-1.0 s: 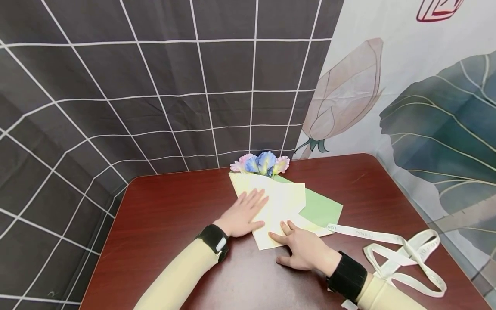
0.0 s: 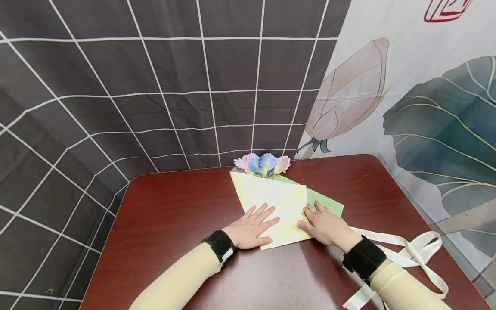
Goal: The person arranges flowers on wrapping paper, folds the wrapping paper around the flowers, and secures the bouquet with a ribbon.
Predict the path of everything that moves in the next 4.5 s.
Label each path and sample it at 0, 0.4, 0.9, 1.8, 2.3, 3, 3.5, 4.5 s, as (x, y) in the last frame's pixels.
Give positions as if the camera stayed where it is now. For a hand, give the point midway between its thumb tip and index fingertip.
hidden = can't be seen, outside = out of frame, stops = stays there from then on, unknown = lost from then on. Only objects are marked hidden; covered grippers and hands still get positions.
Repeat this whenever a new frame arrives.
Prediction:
flower bouquet in pale yellow wrapping paper: (273, 201) (272, 201) (270, 202) (264, 200) (258, 197) (255, 196) (258, 196) (252, 197)
right hand: (304, 217) (310, 218) (313, 230) (305, 209) (275, 227) (269, 232) (273, 231) (263, 246)

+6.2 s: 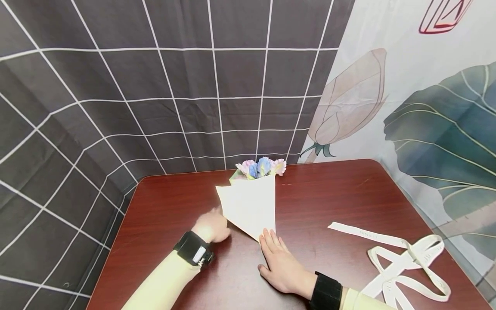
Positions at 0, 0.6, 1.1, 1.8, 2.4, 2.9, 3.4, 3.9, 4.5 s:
left hand: (231, 231) (281, 228) (278, 223) (265, 205) (269, 227) (271, 243) (270, 245) (271, 245) (274, 248)
right hand: (262, 252) (262, 254) (262, 258) (262, 258) (262, 258) (264, 250) (266, 244) (267, 238) (271, 217)

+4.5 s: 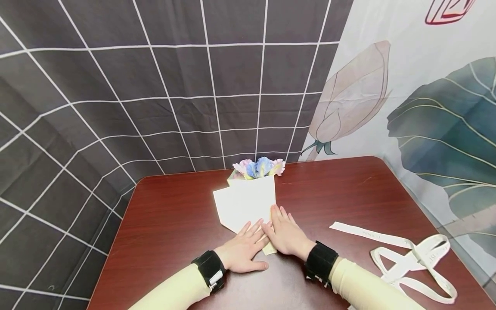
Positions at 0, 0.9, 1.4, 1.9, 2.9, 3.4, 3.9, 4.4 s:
right hand: (271, 217) (270, 192) unknown

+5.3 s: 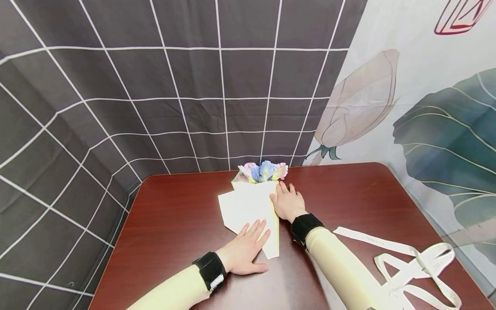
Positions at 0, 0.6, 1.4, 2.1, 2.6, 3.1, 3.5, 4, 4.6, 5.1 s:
right hand: (277, 190) (278, 185) (280, 206) (283, 233) (279, 226) (280, 227) (279, 227) (279, 231) (278, 233) (279, 235)

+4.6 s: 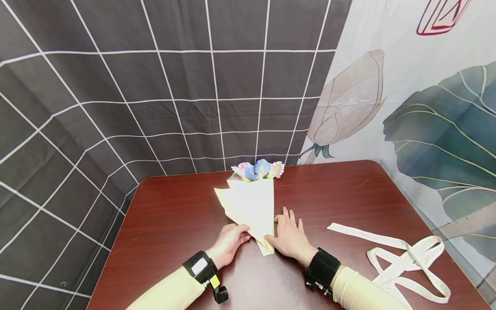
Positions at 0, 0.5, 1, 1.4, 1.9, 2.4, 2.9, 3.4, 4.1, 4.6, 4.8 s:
flower bouquet in pale yellow wrapping paper: (251, 202) (251, 202) (251, 202) (252, 203) (240, 203) (183, 205) (161, 211) stops
left hand: (252, 228) (262, 227) (263, 230) (263, 230) (249, 230) (195, 236) (172, 236) (165, 237) (144, 231) (167, 228) (171, 229)
right hand: (273, 230) (273, 232) (271, 235) (269, 239) (265, 237) (265, 235) unknown

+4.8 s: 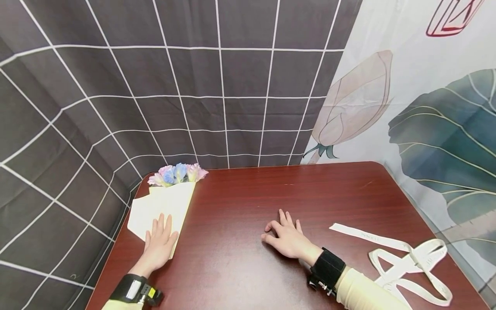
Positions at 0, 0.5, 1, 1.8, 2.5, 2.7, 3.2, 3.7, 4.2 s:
long cream ribbon: (408, 263) (408, 263) (408, 263) (401, 268) (393, 266) (387, 266) (362, 253) (305, 244) (281, 243)
left hand: (174, 224) (176, 223) (185, 217) (220, 209) (229, 213) (228, 213) (248, 214) (288, 223) (280, 219)
right hand: (267, 236) (269, 235) (274, 232) (377, 241) (398, 269) (396, 266) (361, 240) (303, 225) (275, 225)

